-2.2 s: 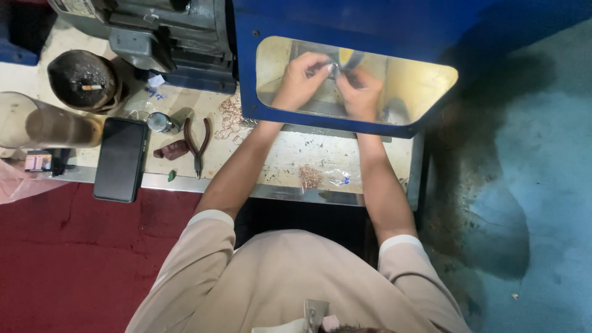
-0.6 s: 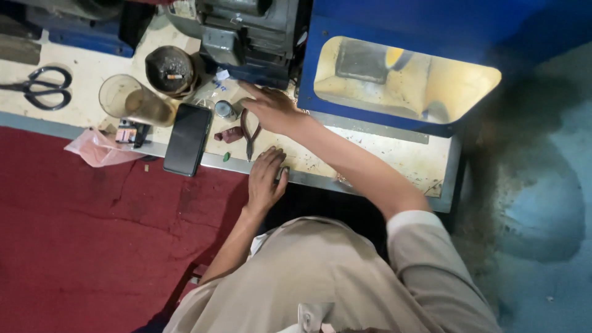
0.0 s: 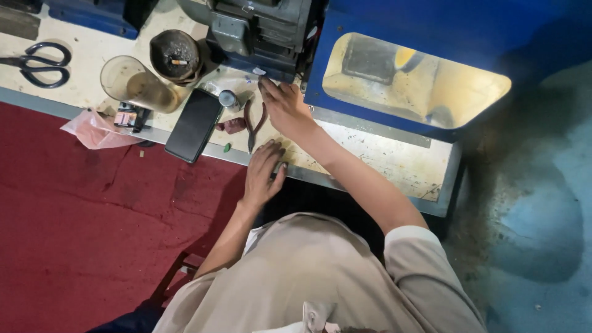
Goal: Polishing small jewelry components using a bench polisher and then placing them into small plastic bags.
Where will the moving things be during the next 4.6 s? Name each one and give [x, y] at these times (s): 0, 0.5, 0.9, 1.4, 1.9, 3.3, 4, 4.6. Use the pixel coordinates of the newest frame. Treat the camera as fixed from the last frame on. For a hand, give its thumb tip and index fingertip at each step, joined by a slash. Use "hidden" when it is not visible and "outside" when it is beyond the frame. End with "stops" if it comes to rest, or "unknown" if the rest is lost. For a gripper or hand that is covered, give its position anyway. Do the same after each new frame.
small clear plastic bag with blue writing: [253, 79] [269, 83] [284, 84] [302, 103] [341, 129] [339, 135] [356, 142] [356, 142]
black smartphone: [194, 125] [194, 125] [201, 116] [206, 110] [208, 110] [198, 121] stops
left hand: [287, 165]/[284, 151] [225, 141]/[196, 128] [212, 136]/[179, 124] [217, 129]/[189, 100] [218, 129]/[190, 104] [330, 151]/[333, 146] [336, 153]/[337, 142] [343, 160]/[345, 159]
right hand: [269, 104]/[262, 91] [278, 107]/[270, 88] [296, 117]/[284, 97] [327, 135]/[314, 114] [370, 156]/[352, 140] [356, 118]/[361, 121] [370, 121]/[371, 129] [379, 165]/[376, 163]

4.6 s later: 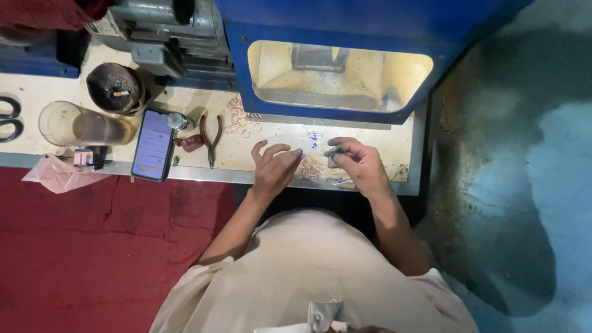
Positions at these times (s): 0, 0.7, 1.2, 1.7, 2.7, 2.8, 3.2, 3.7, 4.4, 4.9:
small clear plastic bag with blue writing: [314, 141] [309, 139] [307, 145] [311, 149] [296, 166] [292, 165] [289, 163] [290, 161] [288, 165] [274, 170]
left hand: [301, 156]/[301, 155] [302, 156]/[303, 150] [298, 159]/[300, 154] [300, 159]/[301, 155] [299, 155]/[292, 139] [302, 155]/[288, 138] [301, 156]/[284, 136] [303, 162]/[287, 140] [299, 157]/[285, 139] [284, 163]/[268, 145]
right hand: [333, 156]/[330, 154] [318, 166]/[312, 163] [314, 164]/[313, 165] [318, 166]/[314, 166] [322, 169]/[321, 169] [324, 158]/[323, 160] [302, 165]/[300, 163] [302, 158]/[299, 157] [297, 164]/[294, 164] [299, 150]/[293, 144]

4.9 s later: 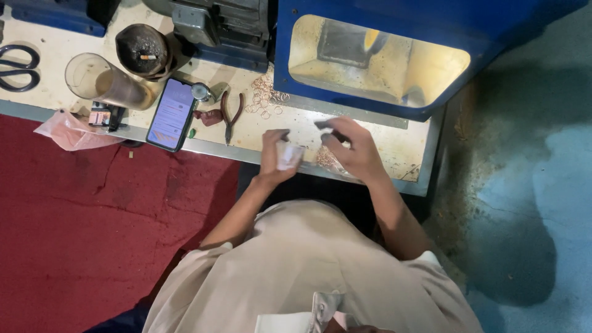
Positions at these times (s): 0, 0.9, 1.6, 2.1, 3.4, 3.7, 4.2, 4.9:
small clear plastic bag with blue writing: [290, 155] [250, 156] [253, 154] [257, 147] [282, 129] [289, 130] stops
bunch of copper-colored rings: [266, 95] [257, 100] [295, 117] [303, 112] [301, 119] [310, 116] [322, 114] [326, 115]
left hand: [301, 150]/[288, 130] [271, 139]/[248, 132] [273, 140]/[253, 130] [277, 139]/[256, 128] [293, 136]/[278, 112] [294, 139]/[283, 115] [299, 139]/[287, 118] [295, 137]/[282, 118]
right hand: [324, 135]/[318, 129] [254, 115]/[254, 100] [292, 125]/[291, 115] [294, 130]/[307, 90] [295, 120]/[293, 107] [303, 99]/[309, 102] [325, 93]/[325, 104] [337, 91]/[329, 101]

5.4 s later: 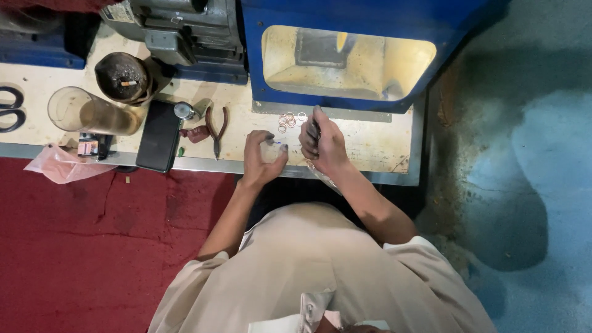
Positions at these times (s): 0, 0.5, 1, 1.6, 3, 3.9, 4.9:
small clear plastic bag with blue writing: [272, 151] [280, 145] [281, 142] [281, 143] [282, 140] [283, 138] [254, 141]
bunch of copper-colored rings: [313, 132] [293, 119] [291, 120] [289, 120] [290, 120] [284, 139] [256, 143]
left hand: [285, 147]/[271, 135] [296, 143]/[281, 130] [293, 140]/[283, 129] [295, 139]/[285, 133] [293, 136]/[281, 132] [294, 138]/[279, 127] [271, 132]/[251, 125]
right hand: [317, 105]/[315, 134] [301, 91]/[291, 120] [302, 94]/[290, 122] [300, 96]/[289, 123] [301, 90]/[287, 119] [311, 92]/[284, 106] [309, 130]/[312, 117]

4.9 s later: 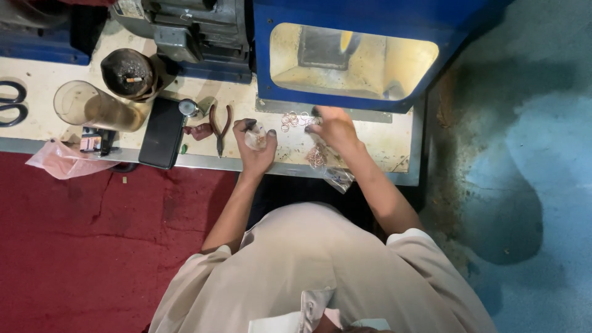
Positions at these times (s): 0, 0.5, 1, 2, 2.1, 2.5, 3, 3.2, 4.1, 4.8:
small clear plastic bag with blue writing: [256, 140] [261, 141] [272, 143] [265, 142] [264, 142] [264, 141] [272, 141] [277, 141] [281, 140] [264, 140]
bunch of copper-colored rings: [258, 142] [263, 141] [270, 143] [266, 142] [265, 142] [265, 141] [270, 142] [276, 143] [280, 143] [264, 143]
left hand: [273, 131]/[254, 123] [275, 132]/[256, 123] [290, 141]/[265, 121] [278, 137]/[255, 124] [278, 137]/[255, 123] [279, 136]/[256, 123] [288, 135]/[266, 119] [293, 138]/[273, 118] [297, 140]/[282, 119] [279, 133]/[258, 117]
right hand: [310, 130]/[313, 117] [310, 128]/[310, 121] [302, 142]/[304, 135] [283, 133]/[287, 118] [292, 132]/[287, 118] [288, 132]/[286, 113] [301, 134]/[300, 130] [304, 134]/[307, 127] [295, 140]/[294, 140] [299, 133]/[299, 124]

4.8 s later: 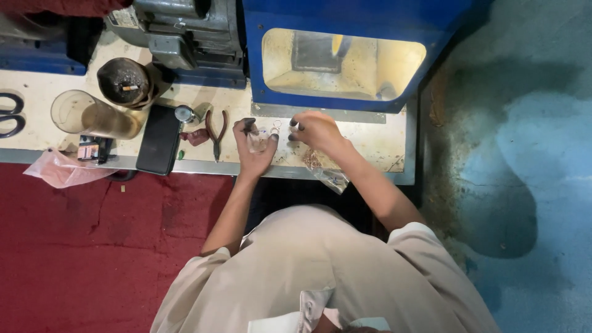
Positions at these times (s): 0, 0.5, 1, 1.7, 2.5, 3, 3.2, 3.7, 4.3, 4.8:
small clear plastic bag with blue writing: [258, 142] [249, 141] [250, 141] [251, 140] [246, 143] [248, 142] [249, 141] [248, 142] [265, 141] [268, 139]
left hand: [273, 136]/[252, 120] [266, 134]/[243, 120] [265, 135]/[241, 120] [265, 135]/[241, 121] [259, 136]/[238, 125] [260, 136]/[241, 125] [261, 137]/[241, 125] [262, 136]/[241, 123] [277, 137]/[257, 119] [283, 139]/[265, 116]
right hand: [293, 135]/[293, 126] [280, 125]/[278, 123] [277, 134]/[273, 127] [276, 135]/[276, 129] [264, 138]/[265, 135] [278, 134]/[269, 131] [278, 134]/[269, 130] [280, 138]/[276, 132] [273, 135]/[272, 125] [275, 132]/[266, 131]

